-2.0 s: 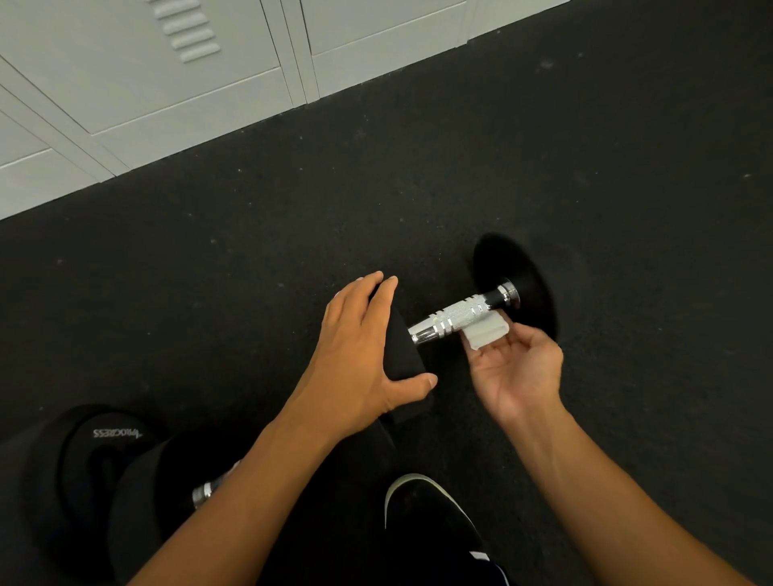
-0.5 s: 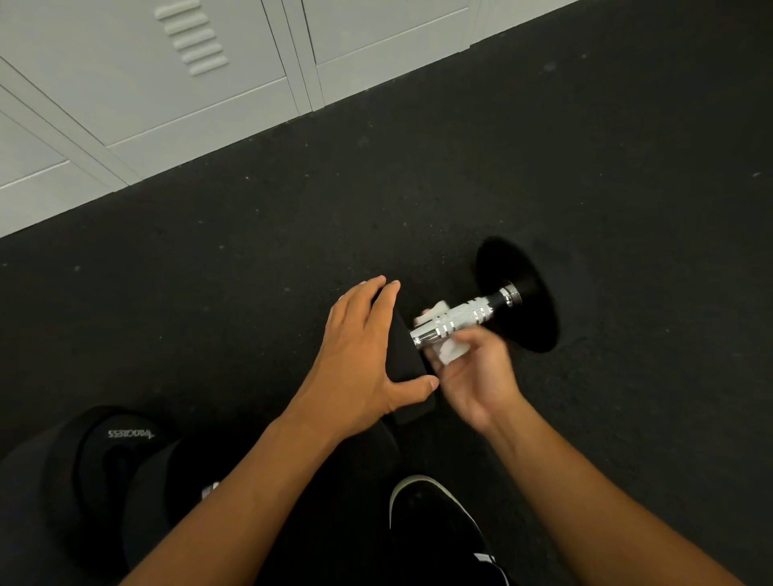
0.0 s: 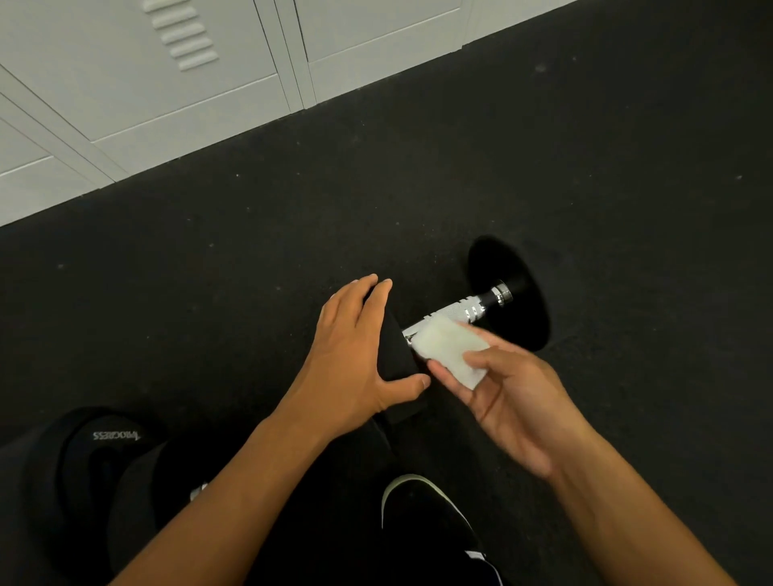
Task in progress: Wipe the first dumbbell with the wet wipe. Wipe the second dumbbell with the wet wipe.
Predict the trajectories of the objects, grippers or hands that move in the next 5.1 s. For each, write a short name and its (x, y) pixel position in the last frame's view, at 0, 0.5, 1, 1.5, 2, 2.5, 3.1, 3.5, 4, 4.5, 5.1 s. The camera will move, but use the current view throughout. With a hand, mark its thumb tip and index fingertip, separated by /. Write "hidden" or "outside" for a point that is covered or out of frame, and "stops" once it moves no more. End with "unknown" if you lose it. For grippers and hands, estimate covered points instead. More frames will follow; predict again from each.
white wet wipe: (452, 348) (427, 316) (421, 317) (420, 315) (468, 303) (464, 353) (201, 558) outside (201, 565) (225, 483) (203, 490)
left hand: (428, 375)/(388, 272) (430, 376)/(387, 274) (430, 374)/(387, 272) (429, 373)/(387, 271) (429, 376)/(386, 272) (404, 368)/(384, 291) (120, 585)/(126, 572) outside outside/(128, 563) outside/(150, 531) outside/(150, 526)
right hand: (465, 359)/(448, 325) (445, 366)/(414, 317) (423, 377)/(404, 317) (423, 378)/(405, 316) (441, 338)/(418, 296) (484, 347)/(438, 321) (272, 537)/(236, 486) outside/(105, 575) (213, 556)/(181, 543) (251, 546)/(226, 496) (228, 546)/(211, 488)

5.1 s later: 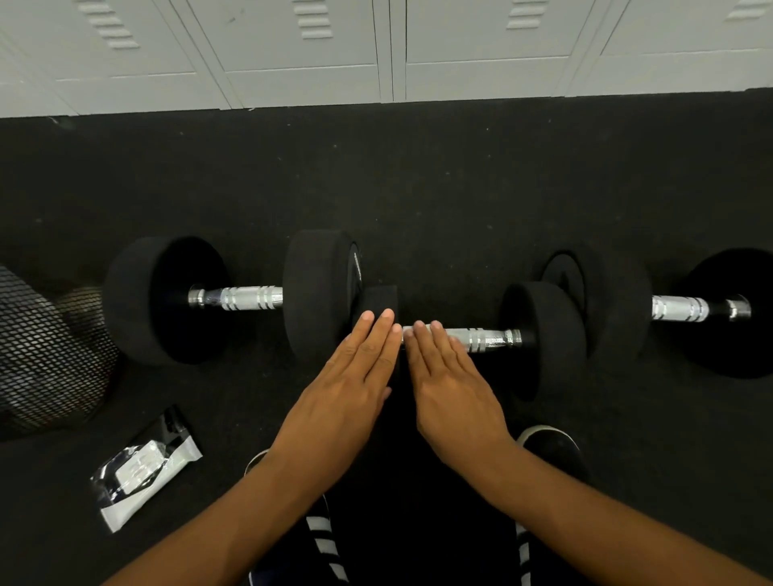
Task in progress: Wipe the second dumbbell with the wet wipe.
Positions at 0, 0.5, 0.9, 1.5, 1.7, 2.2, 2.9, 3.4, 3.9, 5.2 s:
white wet wipe: (413, 330) (435, 330) (444, 334) (447, 343) (438, 335) (457, 343) (467, 341) (501, 340) (509, 343) (506, 336)
left hand: (381, 388)/(387, 326) (380, 391)/(388, 326) (380, 390)/(388, 325) (381, 389)/(389, 326) (382, 385)/(389, 321) (441, 382)/(450, 322) (453, 365)/(458, 329) (479, 346)/(497, 300) (494, 357)/(506, 312) (485, 362)/(501, 312)
right hand: (419, 378)/(413, 335) (433, 377)/(425, 338) (448, 387)/(435, 348) (468, 391)/(453, 344) (458, 362)/(444, 313) (452, 370)/(469, 290) (541, 310)/(526, 287) stops

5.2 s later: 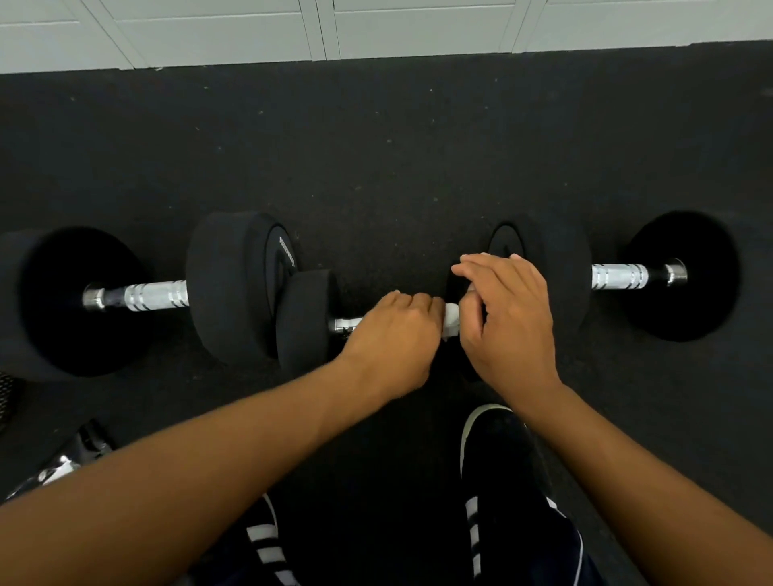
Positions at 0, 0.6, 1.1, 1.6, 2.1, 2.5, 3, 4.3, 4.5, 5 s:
white wet wipe: (449, 319) (450, 321) (441, 329) (402, 325) (382, 295) (395, 332) (405, 377) (373, 371) (391, 364) (371, 355)
left hand: (428, 348)/(443, 293) (436, 349)/(451, 286) (416, 363)/(436, 300) (371, 326)/(372, 310) (365, 288)/(381, 286) (381, 326)/(389, 313) (362, 334)/(367, 302) (333, 333)/(329, 284) stops
right hand: (477, 289)/(464, 267) (477, 289)/(464, 268) (477, 289)/(463, 268) (478, 290)/(463, 269) (494, 315)/(472, 284) (408, 328)/(395, 312) (408, 380)/(402, 376) (378, 379)/(375, 366) (392, 371)/(387, 359) (375, 354)/(367, 342)

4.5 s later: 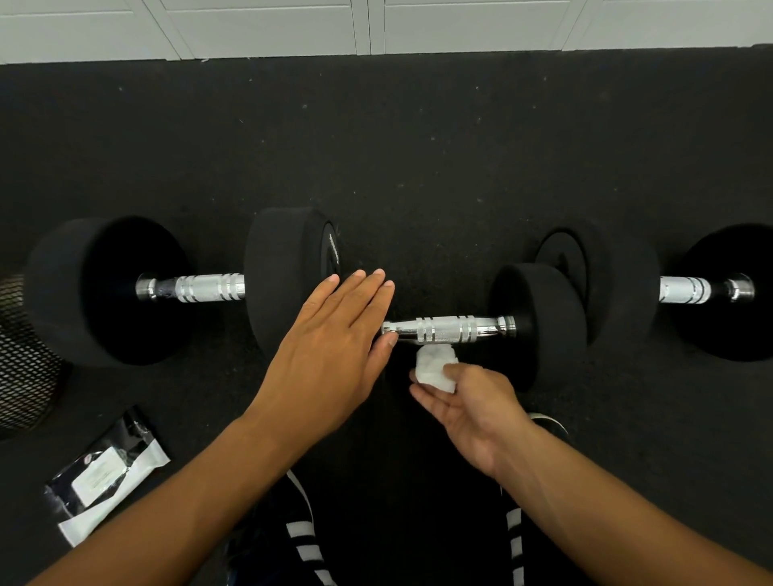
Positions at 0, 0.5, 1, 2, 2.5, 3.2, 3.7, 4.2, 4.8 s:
white wet wipe: (436, 367) (417, 358) (437, 359) (430, 360) (389, 302) (416, 316) (398, 324) (459, 304) (434, 346)
left hand: (386, 333)/(381, 284) (386, 333)/(381, 284) (388, 334)/(382, 285) (397, 388)/(396, 373) (379, 357)/(369, 302) (374, 354)/(365, 300) (375, 355)/(365, 300) (386, 349)/(381, 288) (414, 397)/(401, 307)
right hand: (438, 375)/(431, 362) (423, 357)/(412, 344) (439, 360)/(433, 348) (418, 372)/(404, 353) (395, 314)/(401, 326) (421, 330)/(422, 319) (408, 331)/(400, 313) (488, 294)/(464, 278) (450, 339)/(432, 324)

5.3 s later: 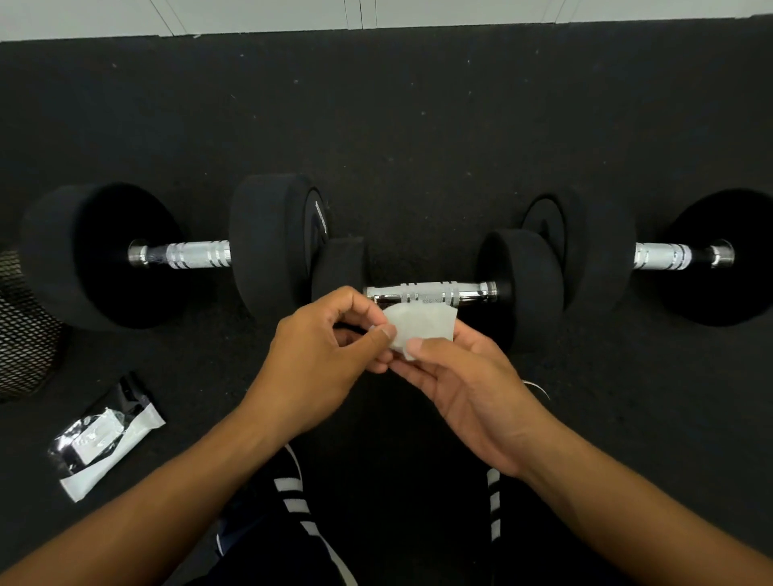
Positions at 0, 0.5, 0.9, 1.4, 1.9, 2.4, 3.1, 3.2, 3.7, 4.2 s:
white wet wipe: (420, 325) (453, 329) (418, 323) (413, 329) (406, 324) (404, 324) (383, 303) (384, 304) (391, 299) (406, 299)
left hand: (392, 332)/(388, 326) (385, 324)/(392, 308) (381, 328)/(389, 279) (375, 328)/(381, 292) (376, 330)/(383, 291) (374, 329)/(383, 294) (358, 319)/(378, 271) (359, 317)/(379, 269) (362, 326)/(379, 277) (361, 325)/(378, 280)
right hand: (405, 338)/(393, 312) (456, 335)/(454, 326) (418, 325)/(407, 308) (415, 337)/(406, 322) (399, 328)/(385, 308) (402, 330)/(390, 312) (397, 333)/(378, 292) (395, 337)/(382, 297) (405, 332)/(389, 292) (425, 340)/(409, 293)

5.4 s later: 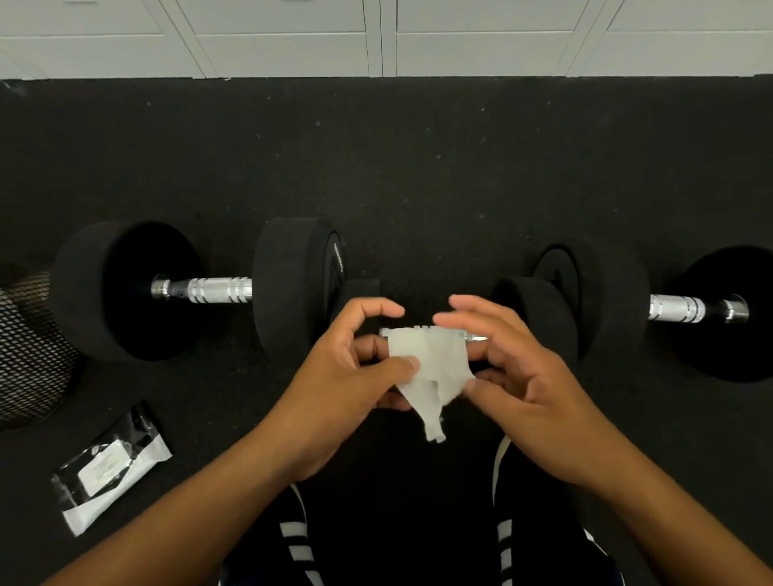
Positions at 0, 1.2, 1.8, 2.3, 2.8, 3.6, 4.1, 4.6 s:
white wet wipe: (429, 370) (429, 366) (473, 329) (463, 320) (461, 356) (493, 320) (485, 331) (412, 316)
left hand: (413, 363)/(408, 313) (406, 358)/(395, 313) (448, 336)/(467, 317) (474, 317)/(461, 317) (473, 315)/(469, 327) (479, 341)/(493, 332) (463, 357)/(494, 327) (432, 336)/(439, 314)
right hand: (460, 387)/(433, 321) (439, 363)/(442, 310) (526, 337)/(515, 299) (532, 331)/(517, 294) stops

